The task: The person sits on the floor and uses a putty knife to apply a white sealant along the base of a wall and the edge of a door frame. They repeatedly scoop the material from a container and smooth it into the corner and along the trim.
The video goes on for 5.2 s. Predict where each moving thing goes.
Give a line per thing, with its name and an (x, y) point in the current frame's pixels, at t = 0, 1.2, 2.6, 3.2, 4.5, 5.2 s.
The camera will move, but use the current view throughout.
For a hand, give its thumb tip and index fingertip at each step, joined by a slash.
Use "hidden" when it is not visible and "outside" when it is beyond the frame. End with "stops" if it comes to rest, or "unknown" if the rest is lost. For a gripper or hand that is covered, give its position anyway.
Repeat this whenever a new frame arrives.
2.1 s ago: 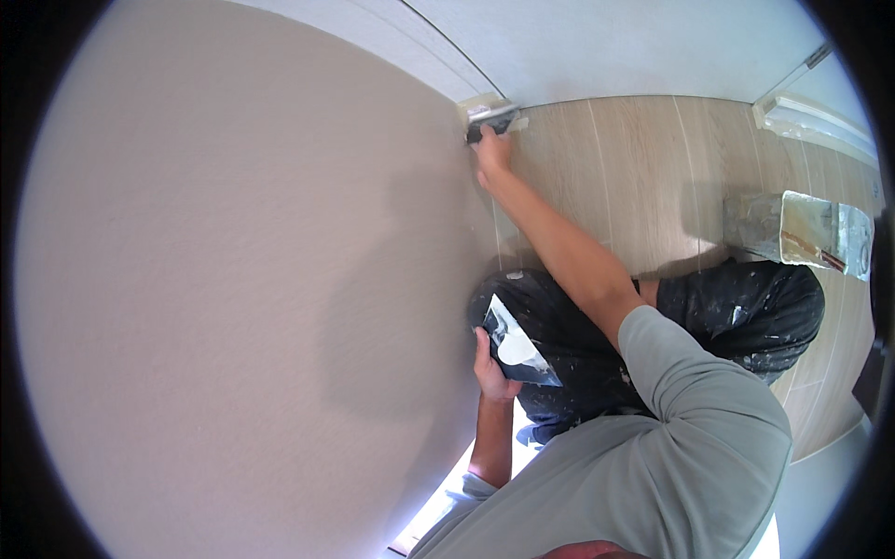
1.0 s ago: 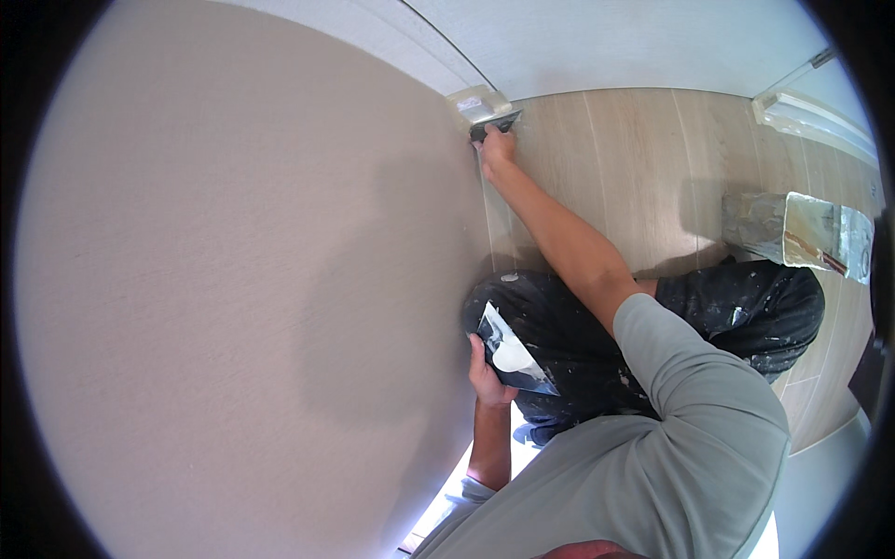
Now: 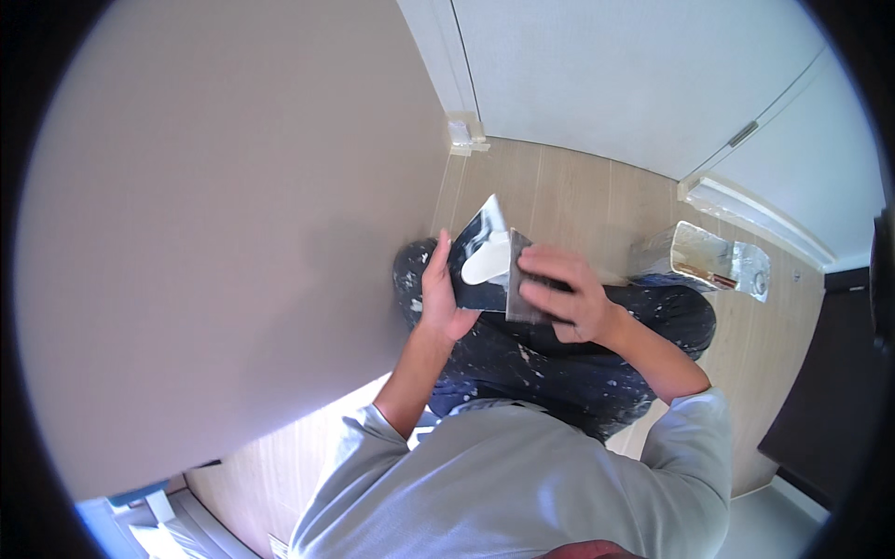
grey metal scraper: (529, 279) (556, 258) (643, 213) (614, 221) (471, 141) (469, 133)
blue putty knife with filler: (482, 263) (516, 222) (526, 274) (527, 267) (444, 306) (442, 307)
left hand: (443, 232)/(487, 228) (498, 253)/(516, 237) (494, 224)/(523, 230) (502, 210)/(529, 221) (417, 289)/(433, 281) (416, 289)/(436, 281)
right hand: (540, 298)/(523, 284) (589, 240)/(565, 229) (674, 253)/(631, 239) (655, 261)/(608, 257) (472, 156)/(459, 133) (466, 147)/(456, 126)

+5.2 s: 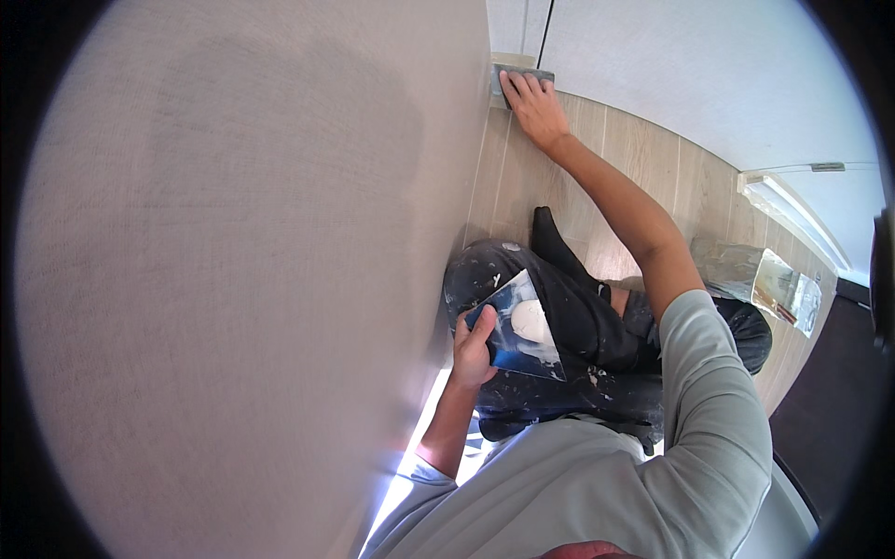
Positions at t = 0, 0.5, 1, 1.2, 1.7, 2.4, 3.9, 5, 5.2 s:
grey metal scraper: (523, 82) (520, 80) (521, 98) (583, 202) (697, 272) (666, 276) (522, 82) stops
blue putty knife with filler: (517, 328) (517, 325) (516, 317) (529, 296) (590, 326) (575, 311) (522, 316) stops
left hand: (484, 307)/(504, 290) (481, 303)/(499, 290) (476, 298)/(495, 280) (487, 270)/(517, 260) (560, 291)/(576, 280) (548, 275)/(558, 265) (490, 290)/(512, 287) stops
right hand: (519, 100)/(507, 72) (528, 92)/(510, 68) (547, 113)/(514, 88) (612, 230)/(575, 206) (719, 299)/(683, 299) (713, 283)/(664, 294) (520, 97)/(505, 73) (519, 106)/(507, 79) (518, 107)/(505, 79)

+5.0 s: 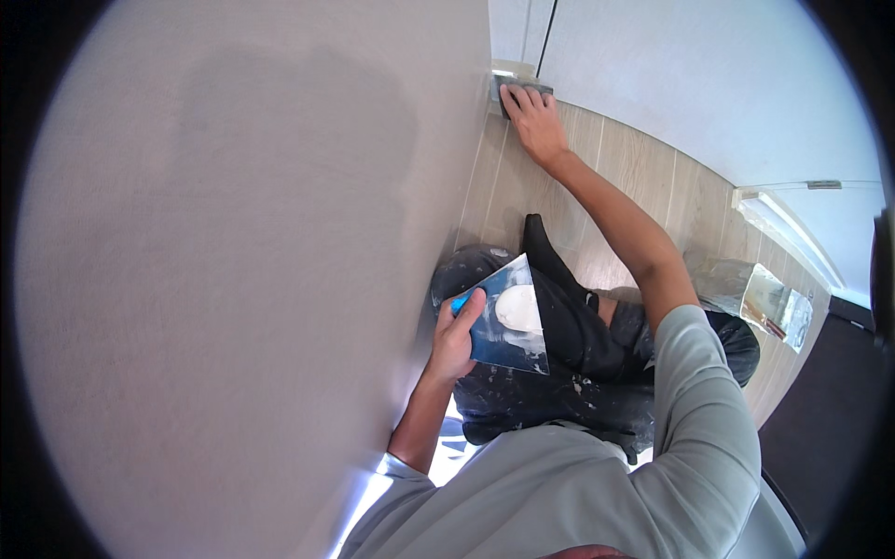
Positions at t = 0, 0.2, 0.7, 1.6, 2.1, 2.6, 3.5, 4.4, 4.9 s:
grey metal scraper: (522, 94) (521, 94) (521, 97) (641, 305) (622, 289) (535, 108) (522, 94) stops
blue putty knife with filler: (506, 317) (506, 317) (506, 317) (526, 324) (528, 328) (493, 315) (498, 322) stops
left hand: (474, 290)/(497, 291) (476, 291)/(499, 292) (474, 291)/(495, 289) (499, 275)/(507, 276) (500, 279)/(504, 280) (463, 284)/(483, 285) (466, 290)/(492, 293) stops
right hand: (518, 114)/(508, 88) (517, 116)/(506, 88) (517, 117)/(506, 91) (690, 325)/(651, 320) (671, 301)/(630, 304) (548, 130)/(529, 101) (515, 117)/(508, 91) stops

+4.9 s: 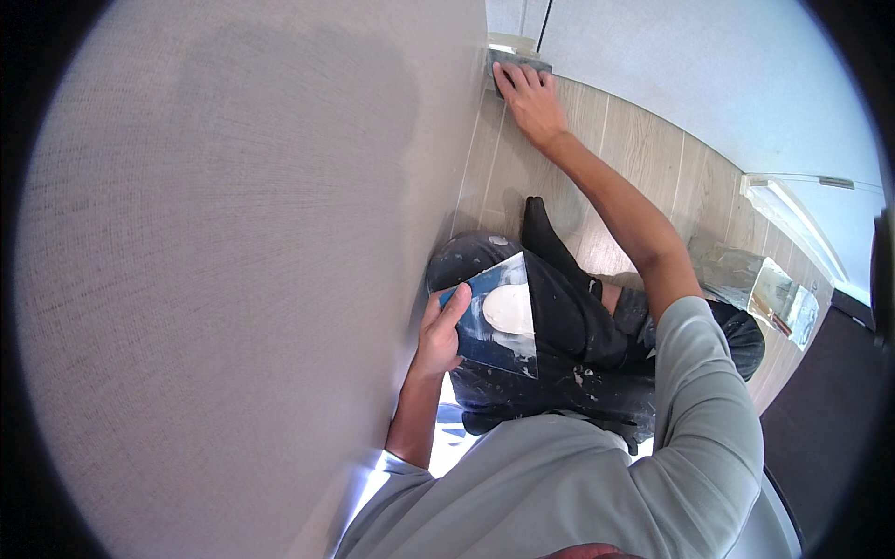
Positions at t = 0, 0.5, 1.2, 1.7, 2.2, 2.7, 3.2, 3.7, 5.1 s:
grey metal scraper: (517, 71) (517, 72) (515, 75) (519, 72) (519, 66) (520, 79) (516, 73) (517, 98) (740, 352)
blue putty knife with filler: (495, 316) (497, 316) (495, 316) (494, 316) (496, 316) (495, 315) (493, 315) (491, 312) (662, 335)
left hand: (457, 284)/(487, 283) (456, 286)/(487, 284) (457, 285)/(485, 282) (456, 286)/(486, 282) (459, 286)/(487, 284) (459, 285)/(489, 281) (455, 285)/(486, 281) (451, 281)/(484, 274) (622, 375)/(635, 294)
right hand: (514, 94)/(500, 65) (508, 94)/(499, 68) (508, 95)/(500, 69) (520, 90)/(502, 64) (523, 79)/(503, 56) (519, 95)/(502, 70) (518, 90)/(501, 65) (535, 112)/(509, 86) (752, 369)/(751, 337)

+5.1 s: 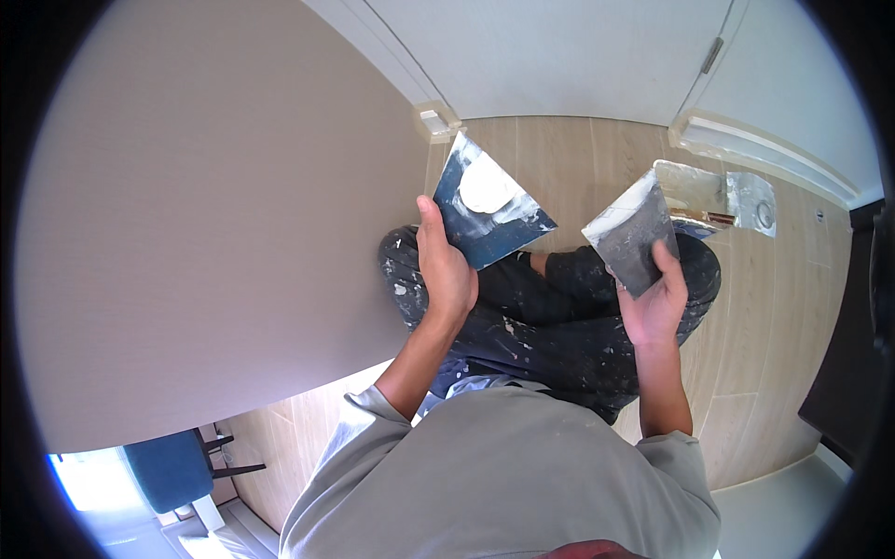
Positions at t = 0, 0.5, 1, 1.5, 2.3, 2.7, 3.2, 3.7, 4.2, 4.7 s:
grey metal scraper: (633, 233) (564, 270) (594, 259) (566, 261) (589, 177) (554, 187) (530, 168) (485, 156) (474, 216) (519, 192)
blue putty knife with filler: (484, 204) (476, 239) (507, 237) (519, 258) (499, 252) (497, 255) (422, 255) (418, 274) (447, 243) (440, 260)
left hand: (416, 202)/(455, 185) (451, 297)/(457, 226) (508, 285)/(515, 242) (478, 217)/(529, 222) (464, 201)/(494, 214) (460, 199)/(491, 214) (386, 231)/(411, 232) (390, 255)/(411, 252) (413, 214)/(446, 212) (397, 224)/(429, 228)
right hand: (661, 247)/(645, 218) (599, 247)/(569, 250) (624, 229)/(597, 227) (586, 285)/(557, 267) (630, 211)/(579, 210) (600, 216)/(551, 223) (539, 171)/(522, 159) (493, 153)/(487, 153) (501, 240)/(464, 230) (563, 212)/(517, 204)

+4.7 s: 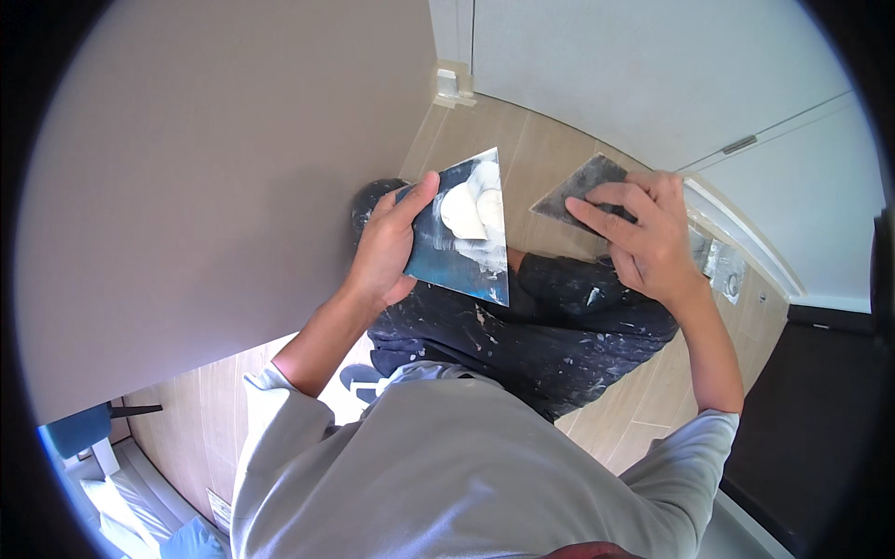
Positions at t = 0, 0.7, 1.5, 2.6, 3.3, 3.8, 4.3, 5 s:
grey metal scraper: (585, 196) (568, 189) (525, 134) (465, 117) (461, 117) (456, 109) (463, 122) (458, 109)
blue putty knife with filler: (461, 231) (468, 233) (402, 216) (384, 247) stops
left hand: (430, 173)/(454, 190) (442, 168)/(460, 188) (368, 190)/(392, 193) (349, 217)/(375, 219) stops
right hand: (615, 231)/(583, 208) (614, 220)/(563, 204) (533, 138)/(519, 122) (471, 109)/(464, 112) (466, 109)/(461, 111) (455, 100)/(456, 92) (470, 115)/(463, 118) (462, 100)/(457, 104)

